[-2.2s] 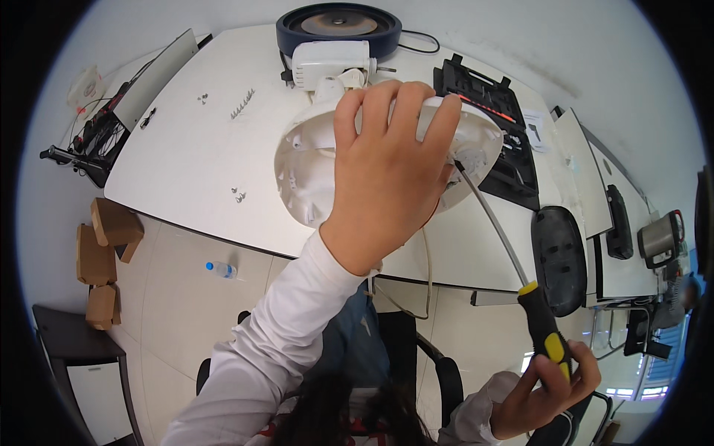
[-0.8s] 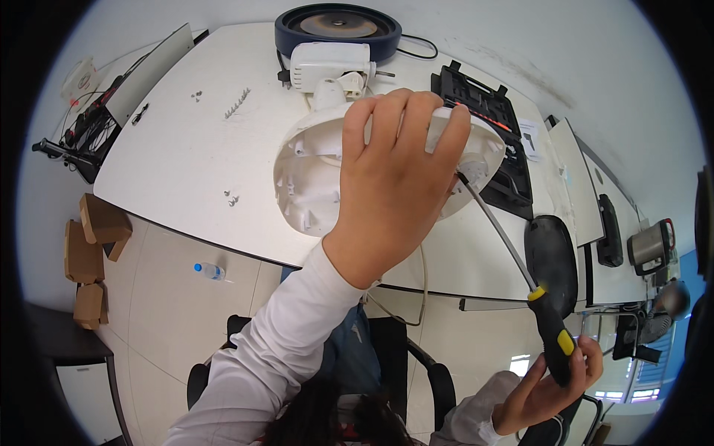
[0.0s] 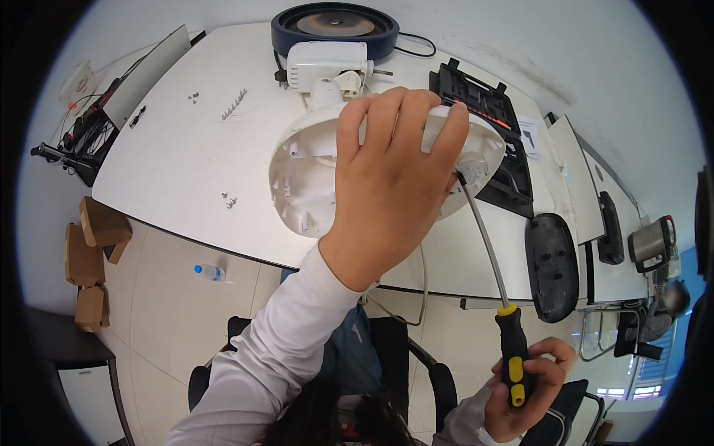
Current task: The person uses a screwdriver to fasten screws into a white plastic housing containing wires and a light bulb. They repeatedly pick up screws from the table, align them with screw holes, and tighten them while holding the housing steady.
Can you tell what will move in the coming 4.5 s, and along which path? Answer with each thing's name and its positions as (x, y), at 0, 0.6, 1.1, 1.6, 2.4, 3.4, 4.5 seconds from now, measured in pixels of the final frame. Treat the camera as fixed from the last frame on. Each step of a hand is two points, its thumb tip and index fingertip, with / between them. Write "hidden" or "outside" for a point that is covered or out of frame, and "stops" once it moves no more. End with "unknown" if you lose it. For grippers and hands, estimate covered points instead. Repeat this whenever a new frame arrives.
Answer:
black and yellow screwdriver: (507, 310) (522, 303) (520, 305) (526, 302) (518, 309) (526, 305) (528, 304)
right hand: (506, 374)/(531, 355) (541, 411)/(570, 361) (531, 396)/(537, 382) (554, 382)/(589, 357) (547, 409)/(575, 373) (546, 393)/(584, 368) (550, 387)/(572, 366)

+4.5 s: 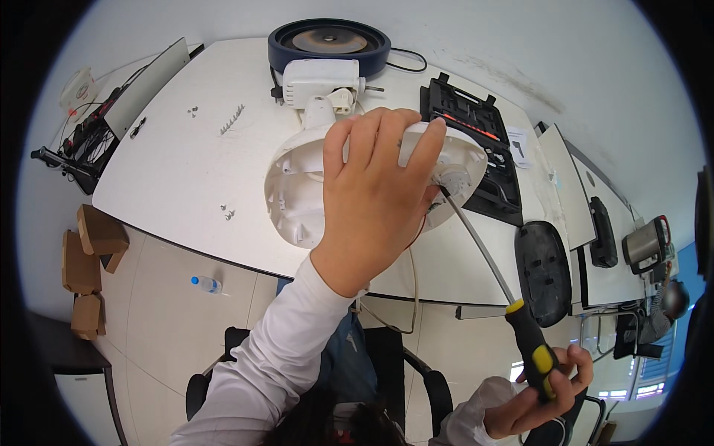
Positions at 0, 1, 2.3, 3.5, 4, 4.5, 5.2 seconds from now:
black and yellow screwdriver: (514, 307) (506, 312) (490, 342) (501, 324) (507, 326) stops
small metal screw: hidden hidden hidden hidden hidden (246, 169) (221, 165)
right hand: (541, 386)/(561, 365) (526, 395)/(551, 379) (530, 388)/(543, 387) (548, 350)/(567, 340) (555, 354)/(574, 343) (557, 352)/(577, 339) (561, 346)/(579, 333)

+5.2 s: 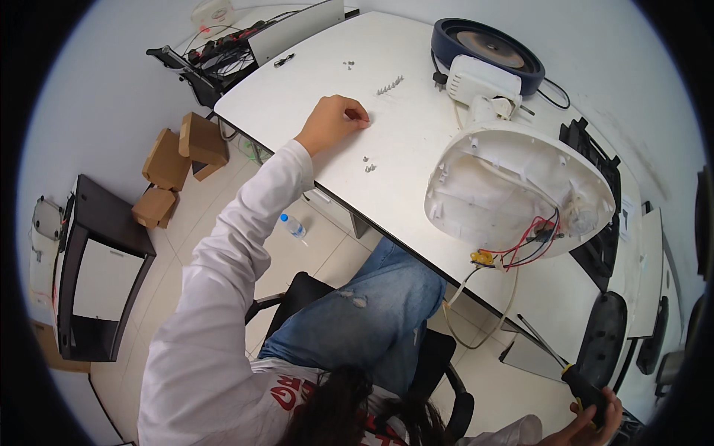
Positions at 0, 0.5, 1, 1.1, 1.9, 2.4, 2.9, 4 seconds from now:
black and yellow screwdriver: (567, 369) (579, 366) (570, 355) (562, 354) (581, 352) stops
small metal screw: (369, 123) (363, 122) (400, 132) (400, 132) hidden hidden hidden hidden
left hand: (365, 124)/(364, 121) (356, 122)/(356, 116) (375, 120)/(381, 100) (420, 150)/(440, 121) (564, 230)/(589, 217) stops
right hand: (595, 408)/(611, 403) (602, 411)/(614, 407) (571, 399)/(597, 380) (558, 397)/(583, 374) (564, 393)/(593, 370) stops

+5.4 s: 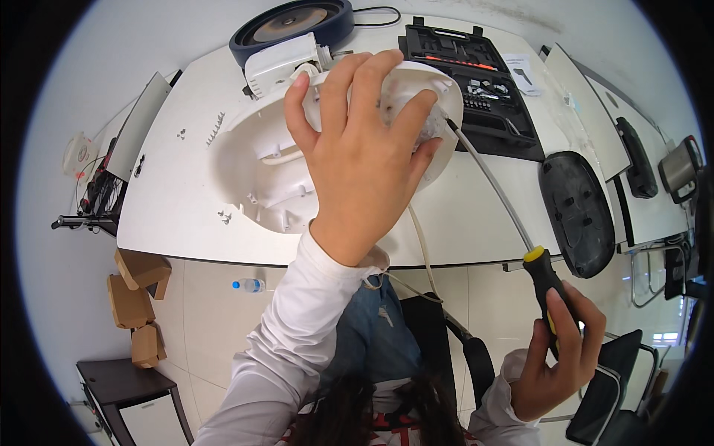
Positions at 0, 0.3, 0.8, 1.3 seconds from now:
right hand: (543, 315)/(555, 292) (545, 308)/(555, 296) (530, 328)/(512, 329) (513, 329)/(517, 332)

